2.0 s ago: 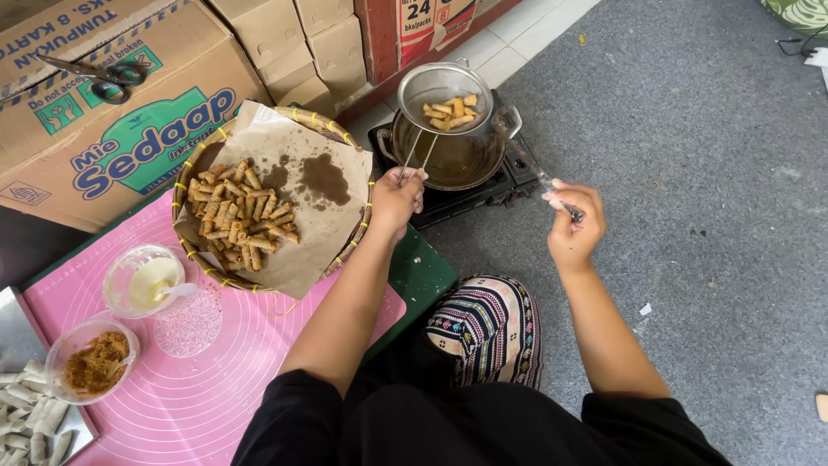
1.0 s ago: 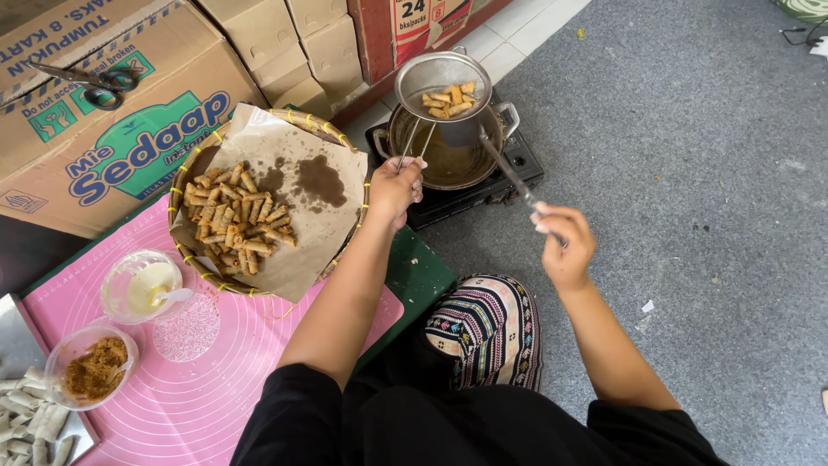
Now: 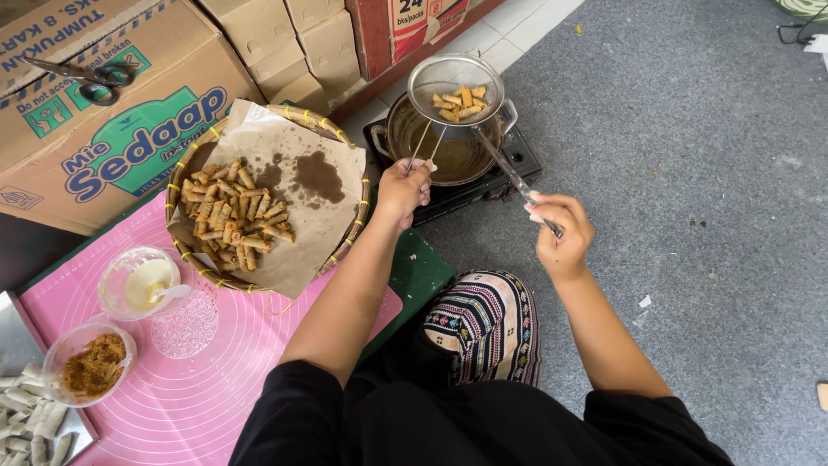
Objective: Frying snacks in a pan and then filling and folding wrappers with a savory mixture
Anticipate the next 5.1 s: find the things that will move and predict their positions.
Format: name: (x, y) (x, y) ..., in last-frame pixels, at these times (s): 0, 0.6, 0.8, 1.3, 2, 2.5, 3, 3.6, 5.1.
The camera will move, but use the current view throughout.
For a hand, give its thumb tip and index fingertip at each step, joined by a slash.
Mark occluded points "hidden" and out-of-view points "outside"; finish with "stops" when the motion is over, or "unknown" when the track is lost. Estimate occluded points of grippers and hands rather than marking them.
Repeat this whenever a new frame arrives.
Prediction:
metal mesh strainer: (455, 91) (430, 78) (418, 86) (381, 79) (297, 156) stops
metal spatula: (502, 162) (499, 174) (513, 166) (564, 125) (386, 168) (378, 170) (388, 165) (215, 232) outside
batch of golden fried rolls: (461, 104) (434, 92) (422, 99) (388, 95) (306, 167) stops
left hand: (429, 164)/(430, 168) (409, 162)/(412, 168) (404, 170)/(406, 174) (372, 178)/(374, 185) (325, 241)/(331, 245) (346, 236)/(330, 238) (337, 264)/(312, 257) outside outside
right hand: (542, 205)/(532, 211) (525, 233)/(517, 237) (566, 206)/(569, 205) (653, 154)/(658, 153) (464, 182)/(468, 177) (454, 187)/(456, 184) (465, 174)/(468, 172) (311, 211)/(323, 200) outside

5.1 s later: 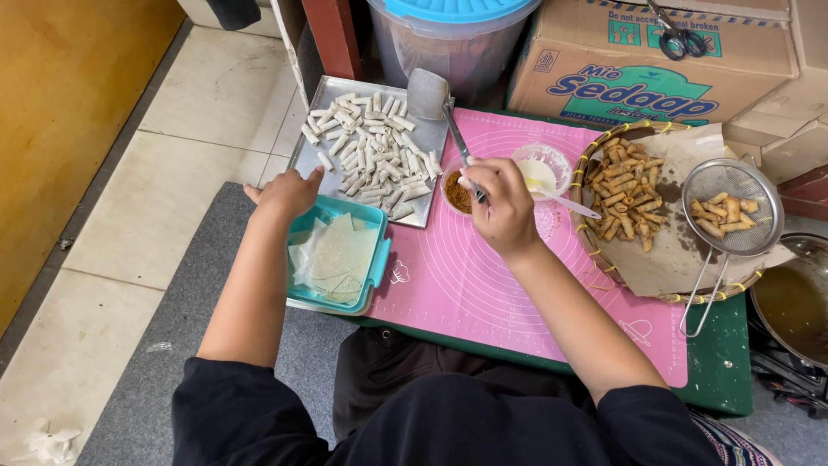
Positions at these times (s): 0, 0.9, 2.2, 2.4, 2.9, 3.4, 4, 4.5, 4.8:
metal spatula: (455, 135) (443, 139) (435, 150) (436, 155) (445, 151) (462, 135) (480, 125) (534, 122) (615, 135)
batch of small white rolls: (386, 129) (386, 129) (376, 141) (375, 142) (378, 139) (387, 122) (400, 115) (435, 109) (490, 109)
left hand: (316, 166)/(298, 183) (307, 161)/(291, 180) (362, 165)/(351, 160) (360, 163)/(352, 159) (348, 153)/(346, 148) (295, 101)/(299, 96) (317, 165)/(341, 137) (375, 163)/(373, 137) (414, 161)/(413, 126)
right hand: (464, 179)/(466, 176) (480, 134)/(478, 135) (487, 153)/(485, 152) (489, 158)/(489, 156) (516, 145)/(520, 143) (530, 125)/(533, 125) (548, 114)/(551, 116) (624, 112)/(629, 112) (737, 135)/(740, 134)

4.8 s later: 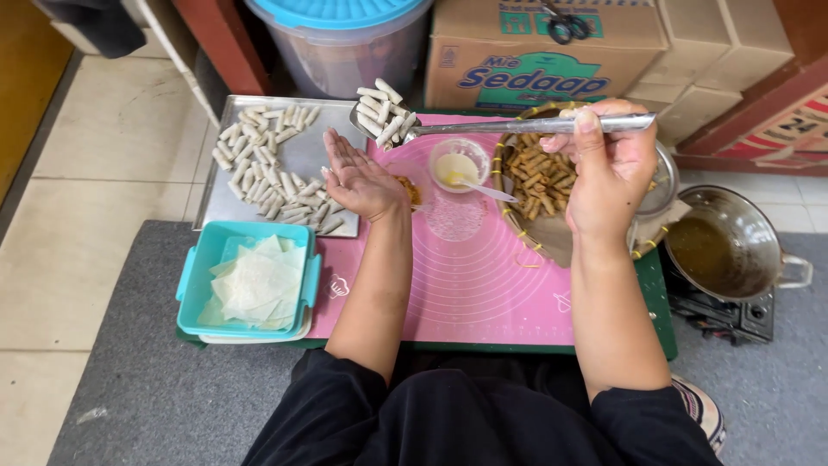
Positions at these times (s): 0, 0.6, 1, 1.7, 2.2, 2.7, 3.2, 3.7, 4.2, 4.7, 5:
metal mesh strainer: (657, 181) (657, 181) (657, 181) (657, 181) (657, 181) (657, 181) (657, 181) (657, 181) (639, 175) (639, 166) (573, 142)
metal spatula: (494, 127) (782, 191) outside (799, 288) (817, 286) (814, 293) (812, 302) outside outside outside (797, 248)
batch of golden fried rolls: (629, 183) (629, 183) (629, 183) (629, 183) (629, 183) (629, 183) (629, 183) (629, 183) (627, 180) (615, 174) (547, 148)
batch of small white rolls: (384, 114) (622, 140) (782, 192) (724, 237) (721, 252) stops
left hand: (322, 174)/(318, 139) (540, 170)/(541, 131) (679, 203)/(675, 165) (699, 208)/(704, 172) (711, 212)/(718, 169) (672, 220)/(684, 201) (631, 280)/(608, 294) (630, 292)/(613, 300) (649, 278)/(647, 293) (634, 254)/(628, 265) (545, 243)/(538, 245)
right hand: (594, 115)/(597, 114) outside outside outside (808, 327)/(806, 328) (801, 343)/(795, 342) (791, 359)/(781, 356) outside outside outside outside

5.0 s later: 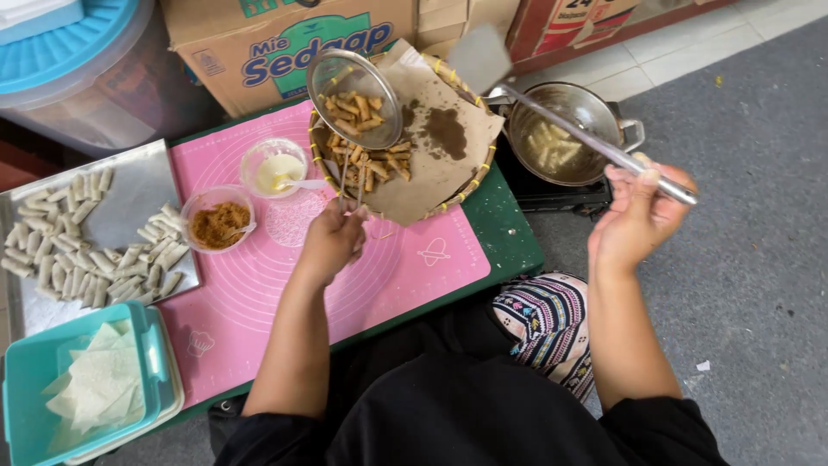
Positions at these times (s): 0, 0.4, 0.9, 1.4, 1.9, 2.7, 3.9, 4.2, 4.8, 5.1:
metal mesh strainer: (354, 100) (325, 106) (318, 92) (322, 86) (371, 69) (436, 105) stops
metal spatula: (563, 123) (447, 131) (449, 134) (473, 131) (541, 120) (483, 131) (481, 133) (480, 141) stops
batch of golden fried rolls: (354, 111) (334, 122) (354, 125) stops
left hand: (364, 210)/(359, 215) (316, 228)/(318, 229) (300, 223)/(293, 224) (294, 211)/(286, 212) (370, 194)/(377, 196) (502, 184)/(489, 197) (484, 208)/(475, 224) (483, 197)/(476, 216) (456, 201)/(457, 162) (406, 246)/(371, 188)
right hand: (652, 173)/(659, 173) (525, 152)/(531, 153) (528, 150)/(532, 150) (555, 148)/(561, 148) (625, 144)/(636, 144) (546, 171)/(550, 169) (551, 173)/(550, 172) (628, 177)/(585, 148) (603, 174)/(629, 134) (490, 174)/(528, 138)

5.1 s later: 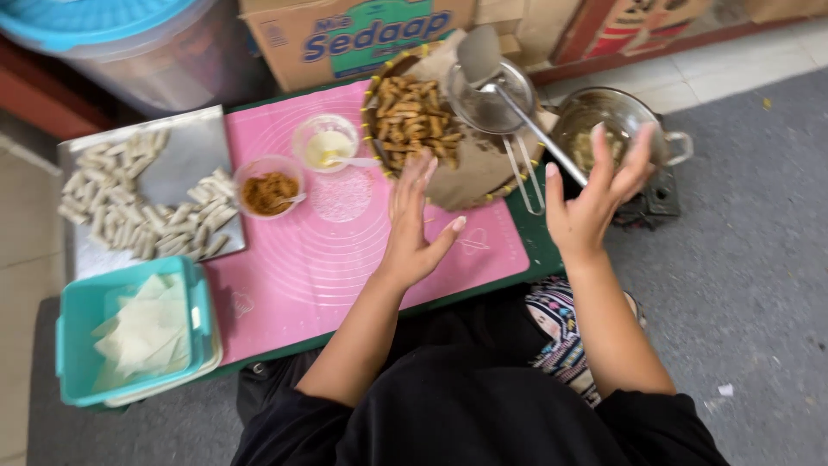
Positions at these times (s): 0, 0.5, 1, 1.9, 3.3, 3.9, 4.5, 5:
triangular pastry wrapper: hidden (89, 353) (93, 336) (93, 324) (327, 254) stops
small clear plastic spoon: (292, 199) (292, 199) (292, 199) (292, 199) (292, 199) (288, 192) (299, 180) (299, 171)
left hand: (462, 221)/(437, 159) (184, 413)/(217, 358) (84, 356)/(52, 337) (78, 318)/(86, 324) (291, 261)/(274, 249) (285, 219)/(221, 176) (292, 218)/(227, 174) (275, 192)/(228, 180)
right hand: (552, 161)/(599, 127) (243, 314)/(228, 307) (149, 314)/(138, 296) (104, 295)/(105, 297) (341, 224)/(340, 201) (281, 198)/(279, 189) (297, 185)/(294, 176) (302, 176)/(298, 166)

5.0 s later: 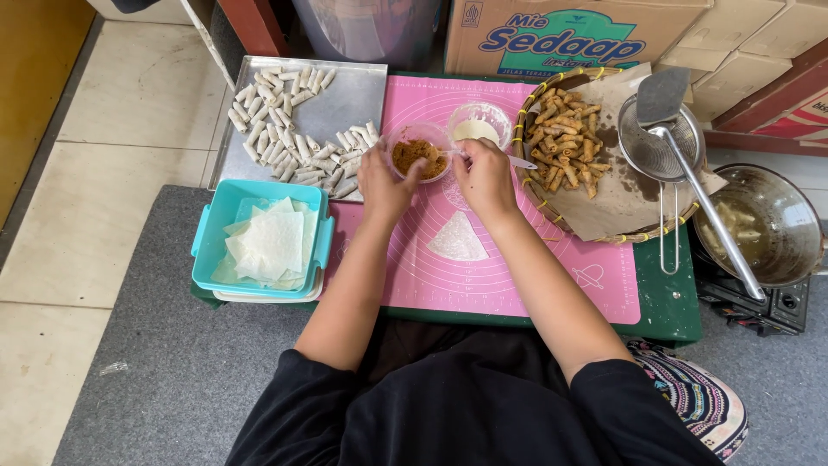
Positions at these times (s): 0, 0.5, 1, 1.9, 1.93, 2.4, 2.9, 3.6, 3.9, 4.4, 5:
small clear plastic spoon: (448, 154) (444, 157) (433, 168) (442, 160) (442, 160) (457, 175) (479, 227) (481, 234) stops
dollop of brown filling: hidden hidden hidden (422, 156) (422, 157) (436, 169) (459, 226) (462, 233) stops
left hand: (426, 166)/(385, 142) (390, 158)/(384, 153) (387, 160)/(383, 155) (387, 169)/(373, 162) (388, 170)/(374, 163) (416, 212)/(417, 211) (429, 254)/(423, 245) stops
right hand: (458, 159)/(458, 150) (451, 161)/(451, 156) (445, 170)/(440, 161) (462, 165)/(459, 153) (462, 165)/(460, 153) (478, 181)/(477, 170) (498, 233)/(497, 223) (501, 240)/(499, 230) (503, 240)/(499, 232) stops

